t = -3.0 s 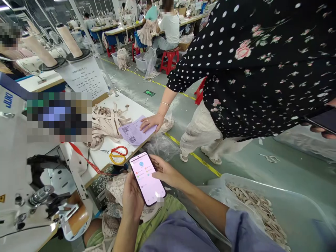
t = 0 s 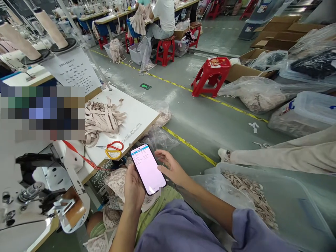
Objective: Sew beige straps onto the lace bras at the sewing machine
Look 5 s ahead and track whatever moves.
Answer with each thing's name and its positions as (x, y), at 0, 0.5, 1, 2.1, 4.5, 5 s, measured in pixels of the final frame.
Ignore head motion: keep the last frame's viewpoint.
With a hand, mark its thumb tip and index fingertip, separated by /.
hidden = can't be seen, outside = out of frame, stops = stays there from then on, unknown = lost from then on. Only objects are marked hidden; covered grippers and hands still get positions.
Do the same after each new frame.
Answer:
smartphone: (148, 169) (155, 171) (152, 183) outside hidden hidden
beige lace bra: (115, 206) (115, 206) (115, 206) (115, 206) (132, 223) (128, 232)
left hand: (132, 163)/(139, 157) (138, 164)/(146, 160) (133, 177)/(142, 172) outside unknown
right hand: (158, 165)/(157, 152) (169, 180)/(165, 175) (168, 205)/(163, 188) outside (154, 177)/(154, 178) (155, 191)/(156, 188)

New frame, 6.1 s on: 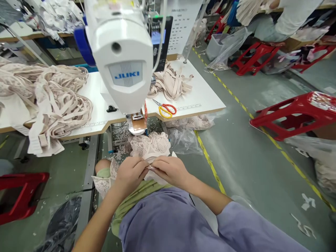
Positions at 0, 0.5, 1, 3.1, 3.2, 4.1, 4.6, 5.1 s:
beige lace bra: (134, 168) (133, 162) (124, 144) (143, 141) (144, 137) (137, 136) (137, 136) (141, 149)
left hand: (146, 167)/(148, 165) (127, 175)/(142, 156) (144, 148)/(134, 129) (137, 139)/(137, 123) (136, 139)/(136, 123) (138, 138)/(137, 122) (138, 137)/(121, 122) (156, 162)/(143, 142)
right hand: (154, 167)/(153, 168) (151, 149)/(150, 147) (144, 126)/(143, 128) unknown

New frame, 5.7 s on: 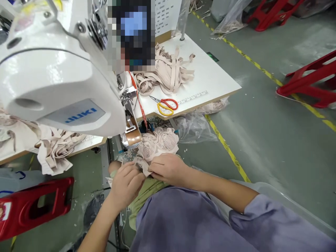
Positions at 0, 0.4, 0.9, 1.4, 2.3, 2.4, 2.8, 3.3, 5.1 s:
beige lace bra: (139, 166) (134, 172) (140, 176) (145, 161) (168, 175) (180, 167) (166, 156) (151, 153) (136, 170)
beige strap: hidden hidden hidden hidden hidden hidden (171, 63) (154, 120) hidden
left hand: (142, 175)/(146, 177) (138, 183)/(140, 191) unknown
right hand: (150, 172)/(153, 175) (149, 178)/(150, 183) (170, 189)/(159, 181) (186, 139)/(191, 133) (164, 176)/(169, 178) (168, 133)/(170, 136) (166, 62)/(171, 67) (151, 119)/(151, 114) unknown

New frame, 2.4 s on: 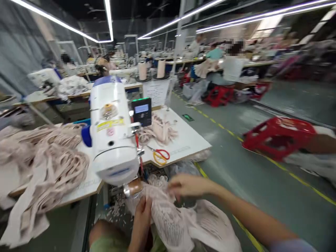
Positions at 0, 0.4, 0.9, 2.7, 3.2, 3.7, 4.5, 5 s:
beige lace bra: (181, 224) (167, 209) (155, 203) (141, 224) (141, 221) (149, 195) (151, 195) (153, 194)
beige strap: hidden (166, 127) (158, 170) hidden hidden hidden hidden hidden
left hand: (155, 196)/(156, 200) (156, 200)/(157, 206) (138, 193)/(138, 185) (135, 189)/(136, 187) (135, 188)/(137, 187) (134, 194)/(136, 188) (137, 196)/(139, 187) (135, 195)/(134, 183)
right hand: (168, 184)/(170, 186) (163, 127)/(167, 130) (156, 170)/(155, 165) unknown

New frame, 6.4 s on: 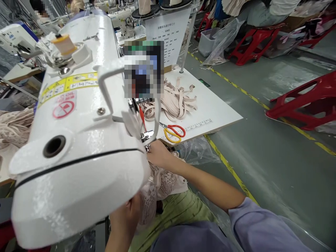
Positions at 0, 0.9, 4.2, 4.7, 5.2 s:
beige lace bra: (160, 188) (157, 185) hidden hidden (173, 225)

